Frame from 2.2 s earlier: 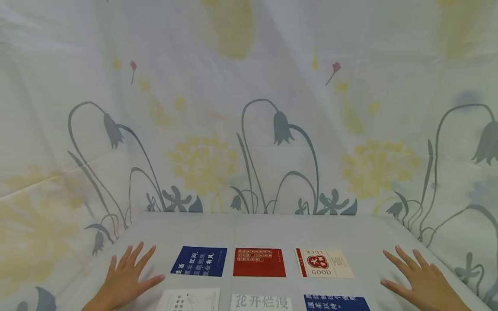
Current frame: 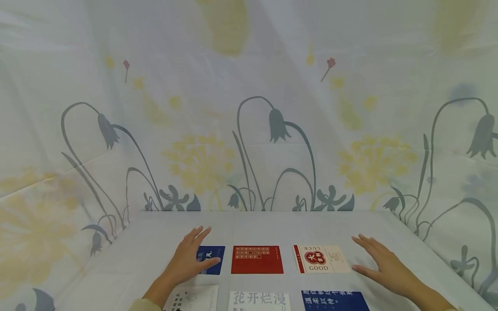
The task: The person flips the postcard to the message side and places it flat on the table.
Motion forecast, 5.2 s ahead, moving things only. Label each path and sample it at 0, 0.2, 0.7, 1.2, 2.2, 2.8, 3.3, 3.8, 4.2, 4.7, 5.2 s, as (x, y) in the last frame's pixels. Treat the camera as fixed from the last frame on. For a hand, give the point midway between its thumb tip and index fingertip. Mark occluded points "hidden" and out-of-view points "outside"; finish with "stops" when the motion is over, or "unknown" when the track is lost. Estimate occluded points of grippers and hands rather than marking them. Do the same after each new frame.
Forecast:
cream and red GOOD LUCK postcard: (321, 259) (321, 259) (321, 259) (321, 259) (321, 259) (321, 259) (322, 258) (321, 258) (321, 254) (321, 244) (320, 237)
left hand: (218, 241) (224, 241) (236, 243) (253, 244) (281, 250) (302, 256) (306, 264) (308, 262) (307, 256) (302, 238) (298, 231)
right hand: (352, 250) (350, 252) (347, 251) (342, 251) (333, 254) (333, 257) (333, 260) (333, 259) (336, 253) (340, 240) (345, 230)

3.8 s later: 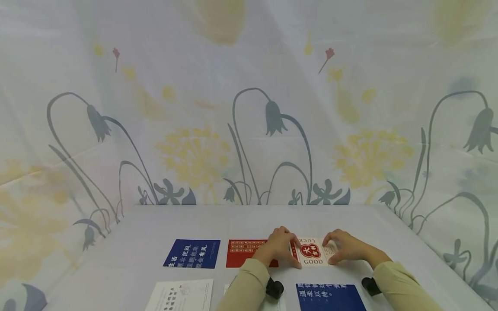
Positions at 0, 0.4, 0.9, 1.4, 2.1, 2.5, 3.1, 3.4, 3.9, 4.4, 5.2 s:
cream and red GOOD LUCK postcard: (316, 252) (316, 248) (317, 238) (315, 231) (316, 228) (318, 227) (314, 230) (315, 231) (314, 235) (314, 235) (314, 242)
left hand: (303, 256) (302, 250) (298, 232) (293, 225) (293, 229) (294, 228) (290, 229) (290, 230) (289, 231) (288, 232) (290, 241)
right hand: (328, 254) (331, 248) (335, 234) (340, 225) (340, 227) (344, 224) (341, 227) (341, 228) (338, 233) (339, 231) (340, 239)

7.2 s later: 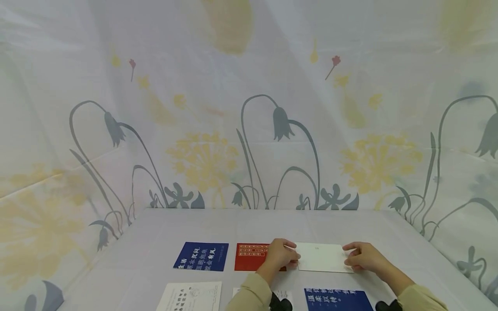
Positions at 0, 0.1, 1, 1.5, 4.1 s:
blue postcard with white Chinese text: (338, 302) (338, 302) (338, 302) (338, 302) (340, 291)
left hand: (299, 251) (299, 250) (303, 260) (306, 268) (316, 286)
right hand: (346, 254) (345, 253) (346, 261) (346, 269) (367, 293)

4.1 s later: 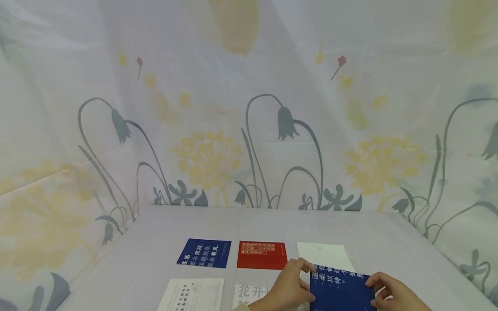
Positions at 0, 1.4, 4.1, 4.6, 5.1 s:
blue postcard with white Chinese text: (342, 291) (340, 276) (341, 300) (337, 299) (337, 299)
left hand: (317, 285) (308, 275) (309, 295) (310, 292) (301, 278)
right hand: (369, 294) (373, 274) unknown

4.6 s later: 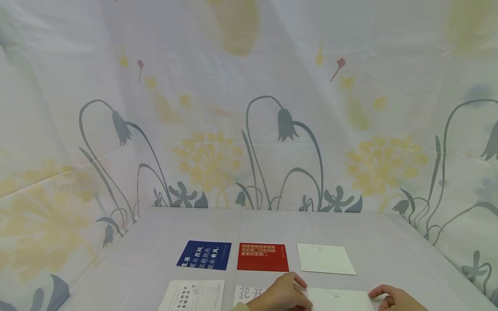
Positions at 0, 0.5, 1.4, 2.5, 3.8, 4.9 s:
left hand: (311, 293) (302, 279) (274, 262) (251, 255) (245, 260) (246, 252)

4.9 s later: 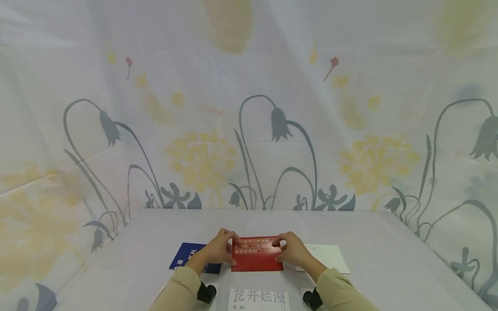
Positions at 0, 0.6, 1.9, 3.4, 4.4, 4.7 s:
red postcard with rows of characters: (257, 254) (257, 249) (256, 235) stops
left hand: (240, 253) (240, 247) (236, 234) stops
right hand: (275, 251) (279, 243) (283, 233) (283, 235) stops

